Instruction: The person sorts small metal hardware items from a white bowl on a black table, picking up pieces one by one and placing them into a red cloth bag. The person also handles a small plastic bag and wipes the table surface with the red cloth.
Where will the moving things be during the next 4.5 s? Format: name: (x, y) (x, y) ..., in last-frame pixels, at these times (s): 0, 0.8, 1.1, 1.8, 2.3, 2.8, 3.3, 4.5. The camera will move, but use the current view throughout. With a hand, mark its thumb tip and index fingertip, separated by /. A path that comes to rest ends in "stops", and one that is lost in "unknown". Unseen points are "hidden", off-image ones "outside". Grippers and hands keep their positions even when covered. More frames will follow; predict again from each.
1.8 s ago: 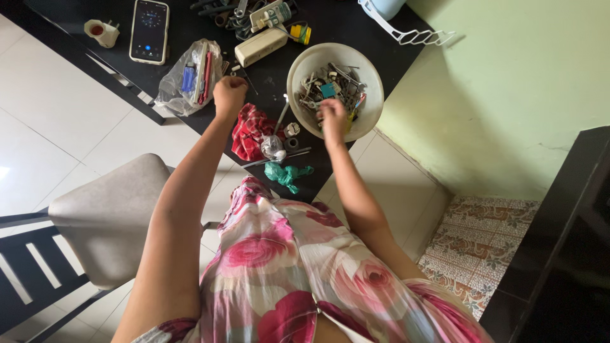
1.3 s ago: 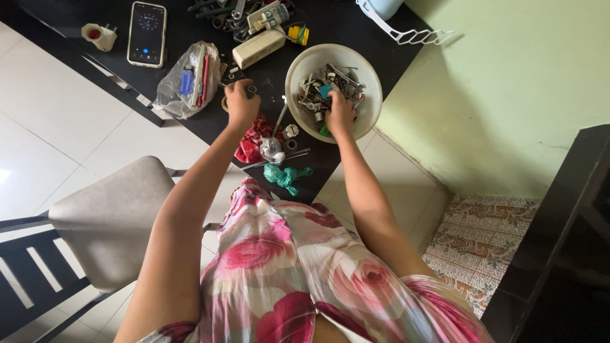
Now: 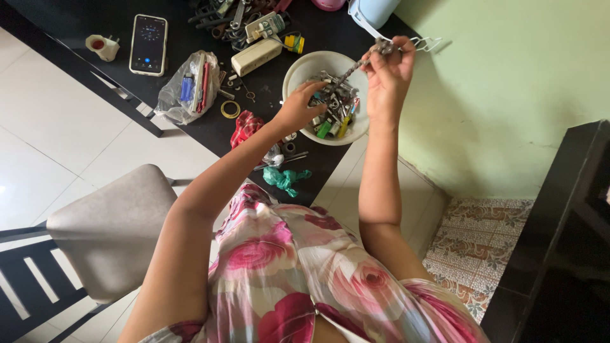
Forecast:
dark metal chain: (355, 68) (325, 75) (310, 66) (306, 89) (286, 82) (280, 86) (274, 95) hidden
thin metal rod: hidden hidden (334, 80) (352, 69) (352, 72) (295, 129) hidden hidden
left hand: (326, 108)/(326, 81) (306, 64)/(312, 63) (306, 63)/(314, 65) (314, 91)/(314, 87) (279, 61)/(286, 65) (276, 68)/(273, 77) (275, 89)/(270, 92) (258, 121)/(260, 121)
right hand: (375, 55)/(394, 39) (363, 79)/(370, 70) (338, 92)/(344, 76) (373, 55)/(384, 46) (374, 67)/(385, 60) (303, 107)/(300, 98) (326, 92)/(325, 83) (308, 103)/(305, 93)

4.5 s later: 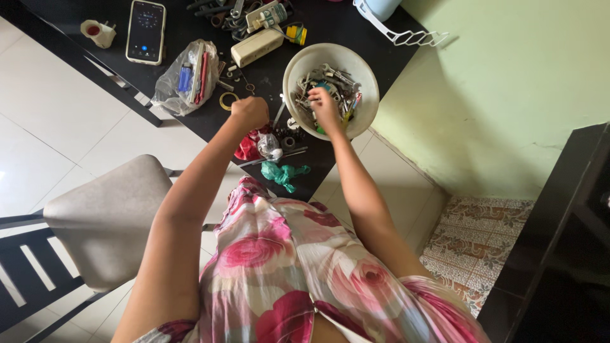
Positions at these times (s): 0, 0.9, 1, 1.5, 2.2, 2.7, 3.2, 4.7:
left hand: (263, 118)/(266, 119) (290, 108)/(295, 106) (290, 113)/(296, 110) (283, 91)/(287, 93) (228, 80)/(231, 72) (252, 90)/(253, 78) (277, 102)/(282, 94) (311, 97)/(315, 101)
right hand: (313, 102)/(311, 91) (308, 104)/(306, 101) (299, 113)/(298, 112) (291, 103)/(290, 91) (281, 115)/(276, 108) (321, 109)/(320, 93) (318, 107)/(316, 94) (332, 78)/(327, 72)

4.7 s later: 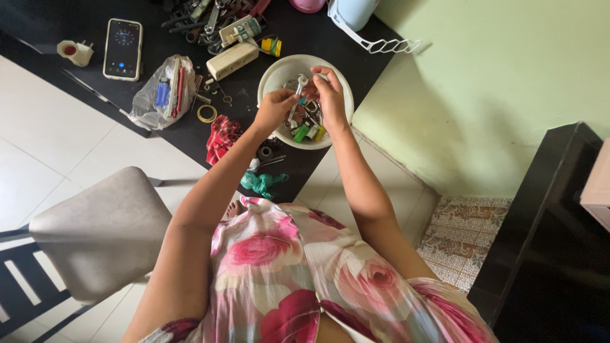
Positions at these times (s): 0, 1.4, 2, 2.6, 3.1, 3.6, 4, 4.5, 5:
small brass-coloured metal piece: hidden hidden (280, 103) (256, 108) (188, 100) hidden hidden hidden hidden
left hand: (297, 96)/(301, 99) (257, 137)/(255, 135) (269, 112)/(277, 104) (256, 118)/(251, 114) (197, 102)/(197, 106) (211, 93)/(203, 88) (266, 108)/(265, 98) (277, 118)/(281, 108) (277, 116)/(280, 110)
right hand: (316, 76)/(312, 71) (300, 122)/(296, 113) (284, 104)/(281, 92) (261, 111)/(258, 103) (244, 122)/(240, 115) (261, 122)/(256, 117) (291, 119)/(286, 113) (320, 130)/(322, 117) (328, 120)/(330, 111)

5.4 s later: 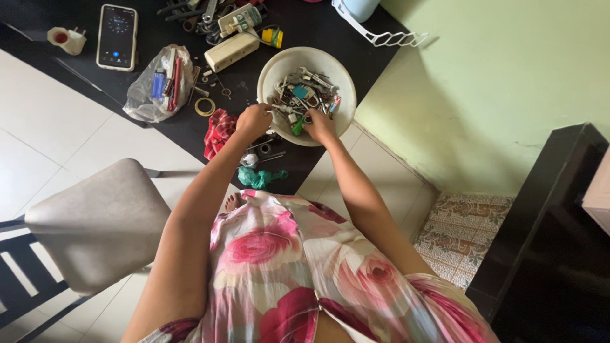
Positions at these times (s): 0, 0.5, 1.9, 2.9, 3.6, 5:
red checked cloth: (219, 131) (219, 131) (219, 131) (219, 131) (219, 131) (261, 120)
green lighter: (297, 126) (294, 118) (294, 77) (260, 135) (283, 129) (283, 129)
short metal cylinder socket: hidden hidden hidden hidden (291, 97) (285, 115)
left hand: (268, 115)/(271, 108) (273, 118)/(276, 111) (293, 78)/(287, 73) (260, 130)/(256, 128) (281, 98)/(283, 96) (259, 137)/(254, 115)
right hand: (307, 125)/(308, 114) (307, 128)/(301, 112) (305, 81)/(306, 68) (307, 123)/(313, 111) (296, 102)/(298, 89) (281, 123)/(287, 107)

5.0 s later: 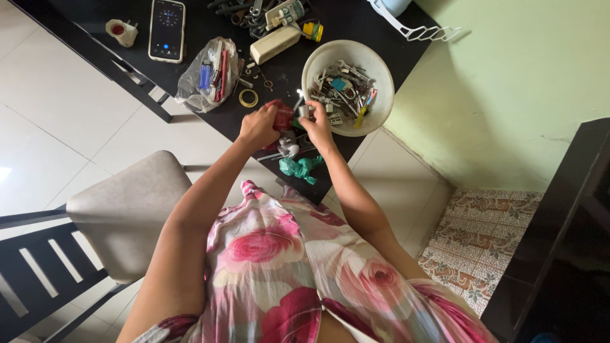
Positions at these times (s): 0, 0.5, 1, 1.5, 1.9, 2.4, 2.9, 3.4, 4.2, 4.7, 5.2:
red checked cloth: (280, 116) (284, 97) (293, 89) (295, 97) (301, 95) (286, 96) (277, 96) (240, 110) stops
short metal cylinder socket: (304, 111) (316, 116) (319, 119) (330, 134) (325, 131) (294, 148) stops
yellow-handled screwdriver: (361, 115) (361, 115) (361, 115) (361, 115) (361, 115) (361, 115) (339, 117) (316, 118) hidden hidden hidden
left hand: (277, 133)/(273, 111) (281, 102)/(276, 80) (281, 85)/(279, 65) (283, 89)/(281, 80) (286, 89)/(284, 79) (273, 91)/(266, 84) (273, 101)/(260, 77) (310, 104)/(309, 102) (292, 102)/(287, 92) (257, 94)/(256, 96) (206, 64)/(197, 67)
right hand: (299, 119)/(306, 103) (309, 125)/(315, 106) (313, 128)/(320, 113) (325, 141)/(330, 127) (322, 135)/(323, 123) (352, 118)/(351, 112) (344, 116)/(346, 116) (318, 120)/(317, 112) (341, 99)/(337, 98) (267, 87)/(263, 82) (264, 98)/(260, 94)

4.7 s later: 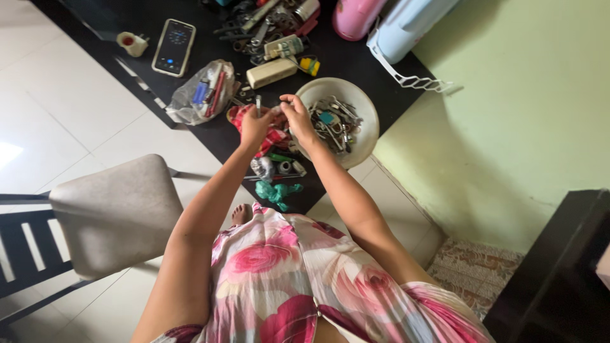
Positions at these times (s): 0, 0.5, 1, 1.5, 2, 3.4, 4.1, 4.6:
left hand: (273, 110)/(271, 112) (228, 76)/(219, 78) (296, 104)/(299, 107) (289, 121)/(293, 121) (286, 115)/(293, 121) (294, 124)/(301, 122) (292, 122)/(303, 125) (276, 121)/(281, 113)
right hand: (283, 105)/(280, 100) (279, 114)/(275, 111) (354, 119)/(357, 114) (352, 120)/(349, 117) (347, 125)/(347, 118) (317, 128)/(314, 128) (297, 135)/(292, 125) (320, 122)/(319, 112)

